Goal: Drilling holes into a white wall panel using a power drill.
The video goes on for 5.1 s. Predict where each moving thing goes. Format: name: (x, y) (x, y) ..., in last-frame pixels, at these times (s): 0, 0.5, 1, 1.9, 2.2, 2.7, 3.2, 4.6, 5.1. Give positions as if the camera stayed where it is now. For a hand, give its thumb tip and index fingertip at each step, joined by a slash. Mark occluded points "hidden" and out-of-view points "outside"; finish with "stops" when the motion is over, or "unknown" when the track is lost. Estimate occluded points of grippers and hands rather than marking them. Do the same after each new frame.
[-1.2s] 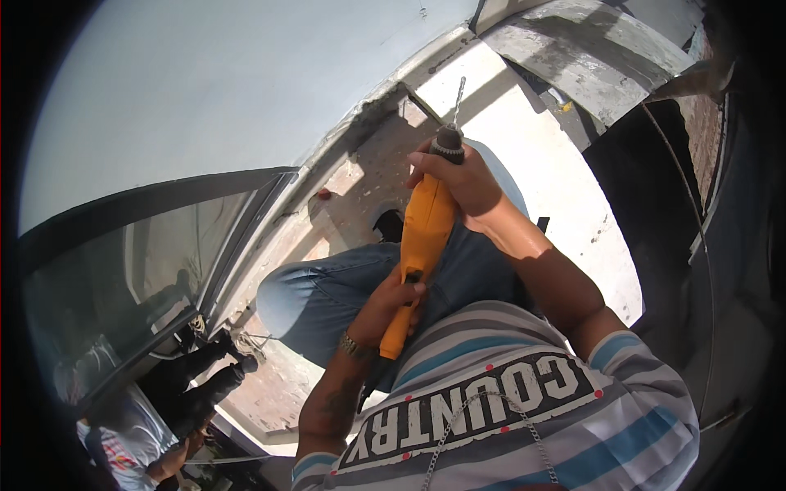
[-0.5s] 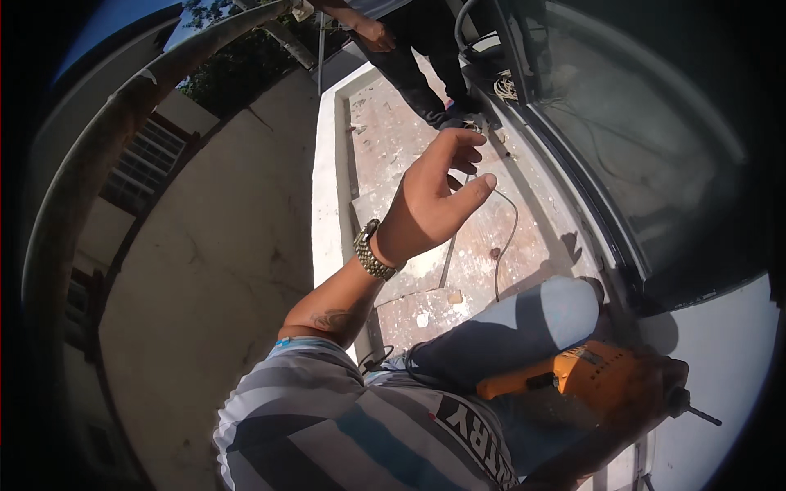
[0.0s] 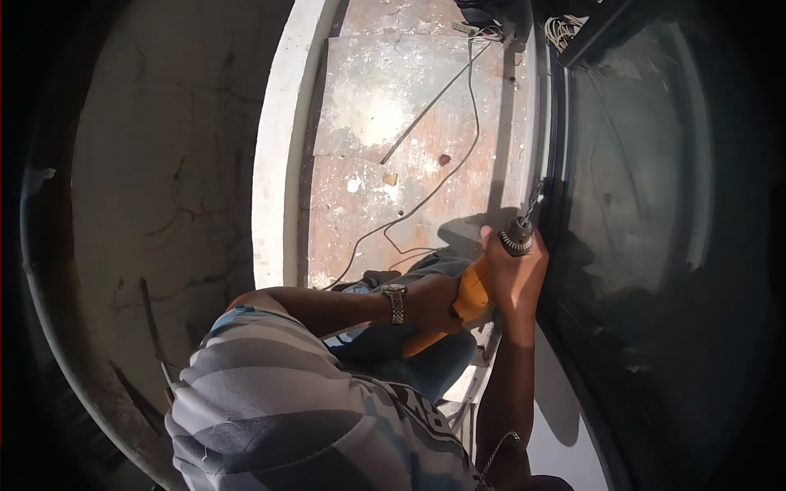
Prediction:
orange power drill: (476, 288) (500, 306) (533, 336) (622, 25) outside hidden hidden hidden outside
black drill power cord: (430, 196) (430, 196) (431, 207) (626, 69) (550, 21) hidden outside outside outside
left hand: (455, 326)/(467, 293) (486, 346)/(496, 309) (391, 323)/(382, 319) (551, 71)/(572, 54) (458, 114)/(455, 119) unknown
right hand: (486, 231)/(500, 234) (511, 236)/(517, 241) (530, 263)/(539, 268) outside outside unknown

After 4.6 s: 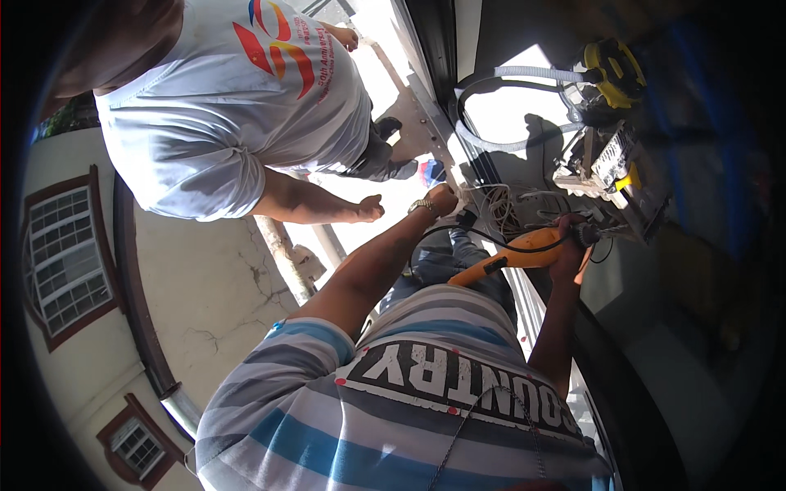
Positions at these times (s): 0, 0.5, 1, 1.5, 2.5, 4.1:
orange power drill: (534, 248) (520, 240) (529, 246) (522, 247) (527, 253) (562, 248)
black drill power cord: (473, 233) (451, 214) (470, 226) (467, 230) (474, 226) (507, 204)
left hand: (451, 196)/(451, 196) (395, 222)/(394, 224) (352, 230)/(351, 232) (348, 212)/(345, 211) (354, 193)/(355, 196) (350, 188)/(340, 180)
right hand: (559, 224)/(563, 220) (539, 204)/(540, 203) (516, 210)/(516, 213) (519, 216)/(519, 218) (532, 219)/(531, 223) (589, 218)/(594, 206)

